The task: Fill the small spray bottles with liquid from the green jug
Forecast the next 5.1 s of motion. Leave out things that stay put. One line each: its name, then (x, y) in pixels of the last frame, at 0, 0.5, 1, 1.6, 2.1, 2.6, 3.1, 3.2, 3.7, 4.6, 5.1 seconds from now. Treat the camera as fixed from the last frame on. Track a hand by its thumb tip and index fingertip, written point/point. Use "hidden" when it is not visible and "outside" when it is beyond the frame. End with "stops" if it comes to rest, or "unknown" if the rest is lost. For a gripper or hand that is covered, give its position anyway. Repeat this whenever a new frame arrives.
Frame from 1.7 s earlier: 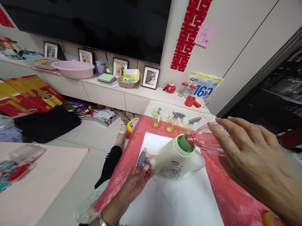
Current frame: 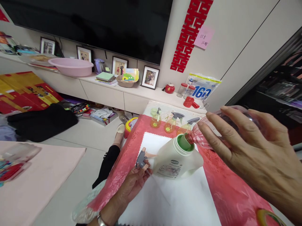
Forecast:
clear pink spray bottle: (213, 130) (219, 147) (191, 205) (178, 201) (179, 201) (169, 201) (169, 202) (169, 202) (168, 201) (157, 200) (151, 206)
grey and pink trigger spray head: (142, 159) (140, 158) (122, 149) (127, 152) (122, 151) (146, 168) (147, 169) (147, 168) (145, 166) (137, 169) (134, 171)
left hand: (145, 169)/(144, 160) (143, 167)/(144, 160) (128, 157)/(128, 150) (133, 165)/(133, 153) (131, 164)/(128, 153) (152, 184)/(150, 170) (153, 187)/(153, 170) (152, 185)/(153, 169) (152, 182)/(152, 169) (140, 185)/(142, 172) (139, 181)/(140, 165)
right hand: (226, 139)/(206, 123) (226, 154)/(220, 132) (191, 213)/(191, 183) (180, 207)/(178, 180) (180, 210)/(179, 181) (167, 211)/(173, 179) (169, 212)/(173, 183) (169, 212)/(172, 183) (168, 209)/(171, 182) (155, 208)/(160, 179) (152, 214)/(157, 181)

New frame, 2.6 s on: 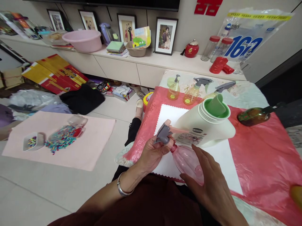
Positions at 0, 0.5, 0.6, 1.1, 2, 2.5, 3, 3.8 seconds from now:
clear pink spray bottle: (188, 163) (188, 165) (188, 164) (187, 164) (177, 161) (171, 165) (172, 168) (173, 174)
grey and pink trigger spray head: (165, 134) (166, 135) (166, 135) (163, 133) (155, 134) (153, 136) (153, 138) (157, 138)
left hand: (171, 148)/(169, 137) (172, 150)/(172, 136) (171, 148)/(171, 136) (171, 146)/(171, 135) (159, 147)/(161, 137) (158, 143)/(158, 131) (160, 143)/(163, 139) (158, 145)/(165, 136)
right hand: (186, 170)/(193, 147) (187, 171)/(193, 150) (187, 171)/(192, 150) (186, 169)/(190, 148) (174, 166)/(179, 145) (171, 170)/(175, 146) (174, 169)/(171, 148) (181, 166)/(166, 154)

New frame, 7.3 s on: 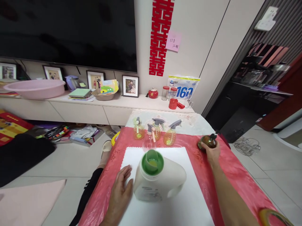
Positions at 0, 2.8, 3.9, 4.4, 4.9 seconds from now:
dark green round bottle: hidden hidden (190, 143) (195, 137) (200, 131)
left hand: (134, 177)/(128, 167) (110, 195)/(116, 183) (112, 194)/(118, 184) stops

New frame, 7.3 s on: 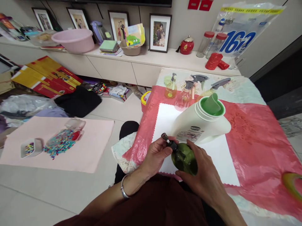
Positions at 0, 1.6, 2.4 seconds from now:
dark green round bottle: (185, 159) hidden (209, 111)
black pump spray head: (169, 142) hidden (217, 101)
left hand: (173, 149)/(174, 139) (169, 138)/(170, 129) (171, 138)/(170, 125)

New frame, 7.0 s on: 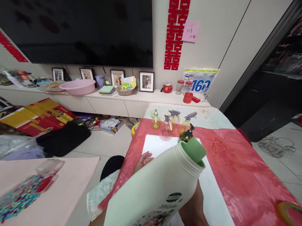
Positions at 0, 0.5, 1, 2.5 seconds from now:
pale green detergent jug: (158, 188) (188, 174) (206, 168) (198, 157)
right hand: (186, 168)/(178, 173) (216, 160)/(227, 182) (227, 155)/(226, 172) (228, 188)/(223, 187)

